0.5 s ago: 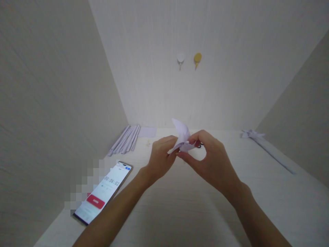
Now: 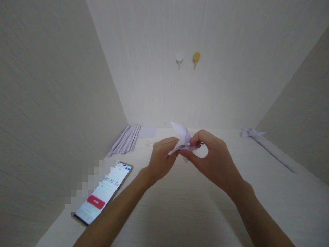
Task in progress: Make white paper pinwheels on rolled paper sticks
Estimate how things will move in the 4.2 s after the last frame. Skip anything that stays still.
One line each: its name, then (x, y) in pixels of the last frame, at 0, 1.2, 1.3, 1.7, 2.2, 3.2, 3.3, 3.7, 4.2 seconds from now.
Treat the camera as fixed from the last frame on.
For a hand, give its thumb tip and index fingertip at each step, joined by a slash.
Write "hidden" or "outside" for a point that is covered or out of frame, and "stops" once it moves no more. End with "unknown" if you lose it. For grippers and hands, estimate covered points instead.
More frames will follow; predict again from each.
white paper pinwheel head: (183, 141) (182, 148) (185, 150) (190, 154) (189, 149) (187, 147) (187, 147) (185, 147) (184, 143)
left hand: (183, 146)/(185, 151) (176, 150)/(179, 155) (178, 152)/(180, 159) (187, 156)/(185, 161) (182, 149)/(184, 153) (180, 149)/(180, 151) (179, 148)/(179, 148) (184, 149)/(180, 140) (176, 149)/(175, 148)
right hand: (181, 150)/(193, 149) (207, 127)/(192, 127) (203, 130)/(187, 132) (195, 153)/(187, 150) (191, 152)/(189, 144) (188, 150)/(184, 143) (188, 149)/(183, 142) (186, 148)/(182, 145) (185, 143)/(186, 140)

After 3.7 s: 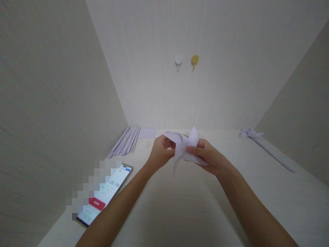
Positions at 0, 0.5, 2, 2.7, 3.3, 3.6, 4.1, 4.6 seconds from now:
rolled white paper stick: hidden hidden (130, 130) (131, 130) (170, 164) (173, 176) (166, 176) (172, 182)
left hand: (183, 149)/(179, 141) (176, 150)/(174, 149) (131, 137)/(131, 136) (136, 130)/(137, 131) (172, 157)/(172, 155) (179, 169)/(178, 165) (176, 164)/(177, 164) (176, 171)/(179, 167)
right hand: (185, 148)/(181, 145) (184, 143)/(185, 141) (182, 152)/(183, 150) (182, 152)/(185, 151) (189, 150)/(189, 150) stops

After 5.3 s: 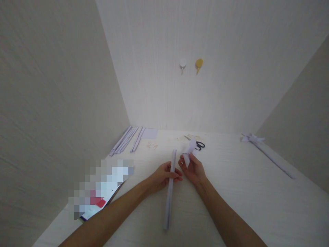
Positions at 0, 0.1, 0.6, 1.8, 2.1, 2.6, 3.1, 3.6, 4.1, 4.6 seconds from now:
white paper pinwheel head: (189, 151) (189, 151) (188, 152) (183, 152) (180, 157) (175, 161) stops
rolled white paper stick: (170, 187) (169, 187) (162, 186) (163, 187) (166, 189) (166, 182) (166, 154) (168, 155) (169, 159) (169, 157)
left hand: (180, 176)/(178, 168) (178, 177)/(177, 167) (171, 179)/(175, 157) (166, 158)/(170, 159) (167, 158)/(166, 163) (169, 153)/(165, 159) (164, 134)/(162, 142) (166, 134)/(165, 144) (168, 133)/(165, 143) (166, 136)/(165, 148)
right hand: (188, 154)/(188, 152) (188, 154)/(188, 152) (187, 154)/(186, 153) (182, 154)/(185, 151) (179, 158)/(183, 156) (184, 163)/(186, 149) (168, 169)/(171, 176) (171, 168)/(175, 180) (177, 174)/(180, 189) (174, 172)/(175, 176)

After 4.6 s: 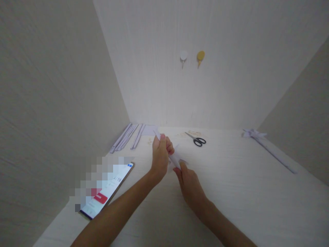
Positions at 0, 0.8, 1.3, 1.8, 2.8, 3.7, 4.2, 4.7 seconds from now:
rolled white paper stick: (170, 154) (169, 155) (167, 156) (167, 160) (166, 165) (165, 178) (165, 160) (162, 157)
left hand: (167, 132)/(166, 144) (166, 131)/(164, 142) (161, 127)/(162, 138) (157, 127)/(159, 139) (155, 125)/(156, 139) (153, 130)/(149, 153) (162, 125)/(160, 140) (153, 121)/(153, 139)
right hand: (175, 168)/(176, 173) (172, 170)/(175, 176) (173, 171)/(176, 185) (177, 181)/(179, 197) (182, 189)/(180, 207) (180, 209)/(177, 230) (168, 184)/(172, 195) (167, 182)/(171, 194)

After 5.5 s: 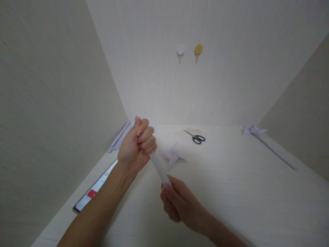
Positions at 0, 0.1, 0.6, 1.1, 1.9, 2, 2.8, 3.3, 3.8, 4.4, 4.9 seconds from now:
rolled white paper stick: (154, 158) (157, 155) (153, 158) (164, 153) (167, 159) (167, 161) (166, 163) (164, 171) (165, 172) (165, 176) (166, 181)
left hand: (141, 118)/(139, 136) (142, 117)/(142, 135) (140, 117)/(139, 133) (168, 130)/(159, 148) (171, 136)/(164, 152) (171, 136)/(163, 151) (162, 133)/(156, 152) (154, 137)/(153, 163) (149, 139)/(154, 164) (148, 140)/(153, 167) (154, 146)/(156, 171)
right hand: (162, 186)/(167, 198) (165, 179)/(169, 186) (165, 192)/(171, 208) (165, 179)/(167, 187) (174, 175)/(171, 177) (173, 177)/(170, 179) (176, 170)/(180, 171) (171, 181)/(169, 179) (170, 188)/(168, 182) (168, 202)/(164, 190) (171, 196)/(166, 195)

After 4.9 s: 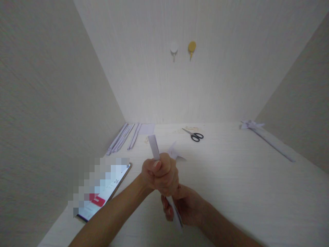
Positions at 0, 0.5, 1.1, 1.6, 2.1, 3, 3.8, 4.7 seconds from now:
white paper pinwheel head: (175, 152) (175, 152) (175, 152) (175, 152) (175, 152) (170, 157) (179, 123) (167, 125)
rolled white paper stick: (165, 181) (166, 165) (166, 161) (164, 166) (154, 165) (142, 151) (154, 163) (153, 164)
left hand: (151, 146)/(155, 172) (163, 137)/(155, 161) (184, 146)/(172, 164) (184, 152)/(185, 154) (169, 136)/(178, 146) (149, 123)/(158, 125) (160, 129)/(169, 138) (159, 128)/(166, 137)
right hand: (170, 196)/(165, 195) (172, 172)/(170, 176) (173, 183)/(169, 167) (179, 144)/(180, 148) (181, 137)/(176, 138) (173, 154)/(175, 155) (180, 127)/(183, 126) (173, 133)/(166, 130)

